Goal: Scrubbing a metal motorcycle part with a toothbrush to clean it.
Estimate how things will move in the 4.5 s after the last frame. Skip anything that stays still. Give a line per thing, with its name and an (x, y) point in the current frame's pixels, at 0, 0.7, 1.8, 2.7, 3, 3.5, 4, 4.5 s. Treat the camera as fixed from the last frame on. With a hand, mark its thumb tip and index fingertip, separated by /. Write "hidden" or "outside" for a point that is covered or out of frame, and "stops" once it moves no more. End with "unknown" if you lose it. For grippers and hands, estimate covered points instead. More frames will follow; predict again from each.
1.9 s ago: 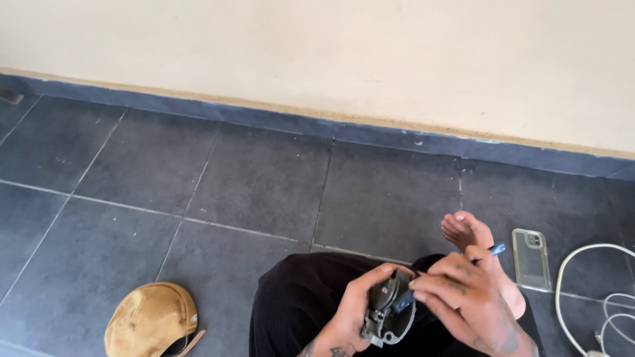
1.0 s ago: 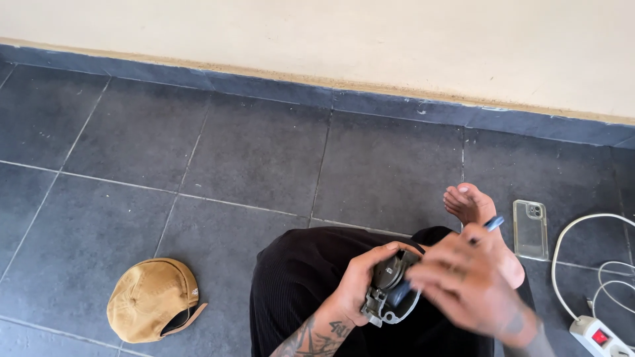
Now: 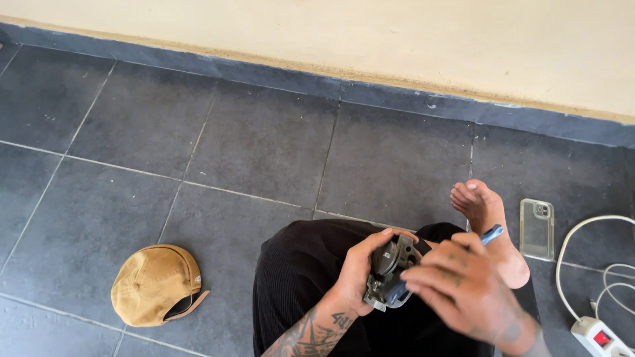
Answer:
grey metal motorcycle part: (391, 272) (386, 261) (385, 262) (392, 273) (396, 280) (401, 294) stops
blue toothbrush: (446, 264) (431, 306) (463, 263) (494, 233) (485, 237) (495, 245) (475, 253) (482, 250)
left hand: (390, 230)/(413, 241) (369, 222)/(398, 223) (371, 222)/(397, 224) (383, 229)/(416, 242) (393, 233)/(422, 246) (409, 249)/(435, 265) stops
right hand: (407, 285)/(405, 277) (417, 300)/(412, 288) (432, 268)/(427, 250) (446, 242)/(448, 236) (434, 261)/(436, 248) (440, 269)/(436, 264) (432, 289)/(422, 275) (430, 282)/(433, 279)

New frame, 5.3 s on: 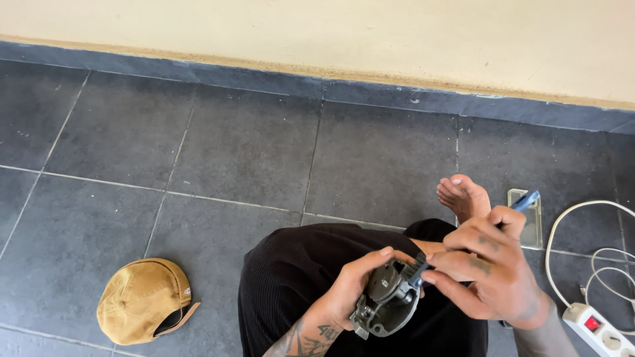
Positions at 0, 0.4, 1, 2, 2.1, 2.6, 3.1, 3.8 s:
grey metal motorcycle part: (388, 297) (385, 293) (382, 283) (372, 268) (374, 270) (374, 276) (375, 278) (382, 289)
blue toothbrush: (473, 239) (471, 255) (469, 261) (454, 262) (436, 281) (430, 266) (433, 256) (449, 245)
left hand: (392, 247)/(421, 269) (387, 243)/(418, 267) (376, 233)/(408, 250) (355, 224)/(389, 232) (360, 228)/(393, 235) (368, 232)/(398, 245) (374, 234)/(402, 246) (385, 242)/(411, 257)
right hand: (422, 270)/(435, 267) (414, 289)/(426, 277) (412, 288)/(427, 278) (393, 281)/(410, 277) (378, 315)/(388, 303) (379, 299)/(382, 290) (378, 288)/(387, 277) (402, 268)/(409, 261)

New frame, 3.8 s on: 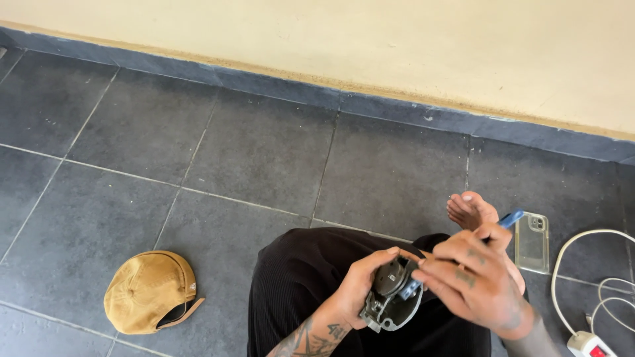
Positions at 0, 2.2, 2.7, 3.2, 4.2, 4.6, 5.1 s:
grey metal motorcycle part: (393, 294) hidden (401, 240) (388, 267) (387, 270) (391, 276) (389, 278)
blue toothbrush: (461, 253) hidden hidden (463, 261) (448, 270) (436, 251) (437, 249)
right hand: (414, 273)/(421, 267) (427, 144)/(424, 145) (457, 167)/(457, 172) (419, 267)/(425, 263) (399, 276)/(411, 269) (404, 275)/(408, 267) (406, 269)/(406, 262)

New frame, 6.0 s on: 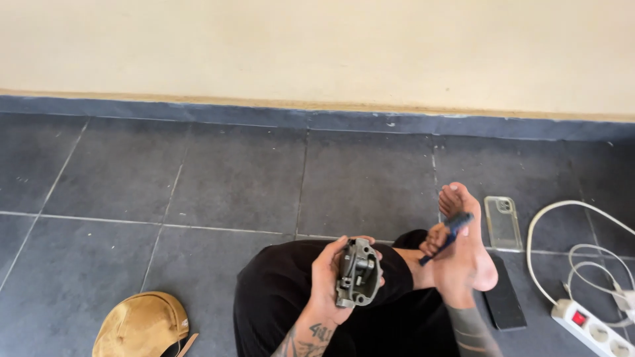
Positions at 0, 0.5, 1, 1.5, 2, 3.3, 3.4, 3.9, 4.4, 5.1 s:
grey metal motorcycle part: (357, 273) (351, 258) (344, 264) (334, 264) (333, 264) (335, 272) (340, 276) (343, 277) (340, 271) (344, 274)
blue toothbrush: (446, 239) (394, 302) (416, 275) (399, 297) (398, 295) (393, 287) (410, 271) (412, 261) (388, 273) (411, 309)
left hand: (346, 237)/(373, 241) (331, 231)/(355, 223) (322, 243)/(338, 228) (311, 241)/(327, 227) (310, 240)/(327, 226) (316, 244)/(339, 235) (320, 244)/(344, 237) (322, 241)/(350, 239) (322, 243)/(340, 232) (324, 248)/(341, 236)
right hand: (453, 222)/(441, 212) (409, 306)/(389, 291) (422, 297)/(415, 272) (405, 313)/(401, 286) (405, 309)/(401, 283) (402, 292)/(401, 278) (408, 285)/(410, 270) (421, 276)/(420, 267) (392, 285)/(386, 266) (417, 321)/(406, 304)

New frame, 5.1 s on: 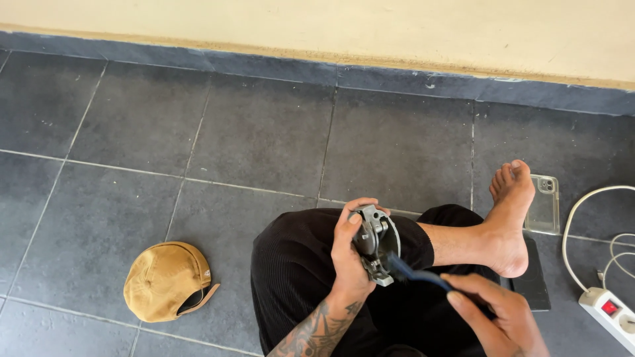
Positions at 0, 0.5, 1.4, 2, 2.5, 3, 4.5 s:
grey metal motorcycle part: (376, 244) (366, 241) (369, 247) (375, 250) (379, 258) (372, 250) (370, 246)
blue toothbrush: (442, 285) (431, 287) (443, 272) (461, 248) (470, 240) (441, 260) (436, 287)
left hand: (358, 215)/(375, 204) (344, 211)/(366, 201) (353, 215)/(377, 209) (364, 214)/(388, 213) (372, 218)/(399, 222) (362, 213)/(389, 214) (349, 214)/(372, 206)
right hand: (448, 298)/(436, 279) (447, 298)/(445, 273) (453, 284)/(451, 261) (465, 269)/(465, 252) (473, 263)/(476, 244) (453, 271)/(449, 250) (455, 295)/(444, 269)

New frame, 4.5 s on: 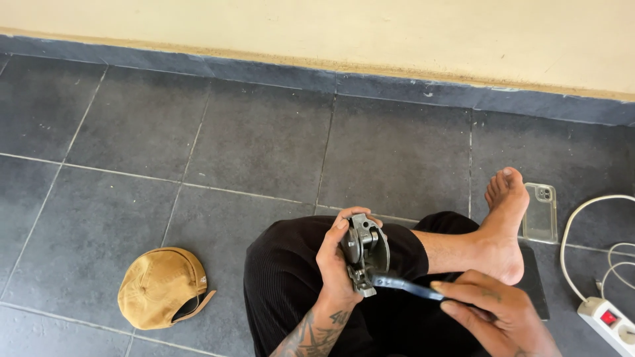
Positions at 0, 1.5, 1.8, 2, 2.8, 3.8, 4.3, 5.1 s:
grey metal motorcycle part: (365, 253) (368, 255) (369, 258) (369, 257) (367, 253) (380, 260) stops
blue toothbrush: (432, 295) (457, 244) (435, 266) (444, 238) (417, 251) (446, 266) (447, 270) (420, 276)
left hand: (344, 221)/(367, 214) (349, 216)/(380, 220) (353, 218)/(382, 220) (352, 217)/(381, 217) (345, 218)/(374, 215) (368, 222)/(390, 222) (367, 225)/(389, 227) (374, 230)/(388, 229)
right hand: (451, 302)/(440, 276) (457, 266)/(457, 252) (448, 270)/(443, 253) (454, 256)/(443, 229) (429, 264)/(416, 239) (467, 277)/(444, 261) (458, 274)/(440, 264) (441, 288)/(439, 284)

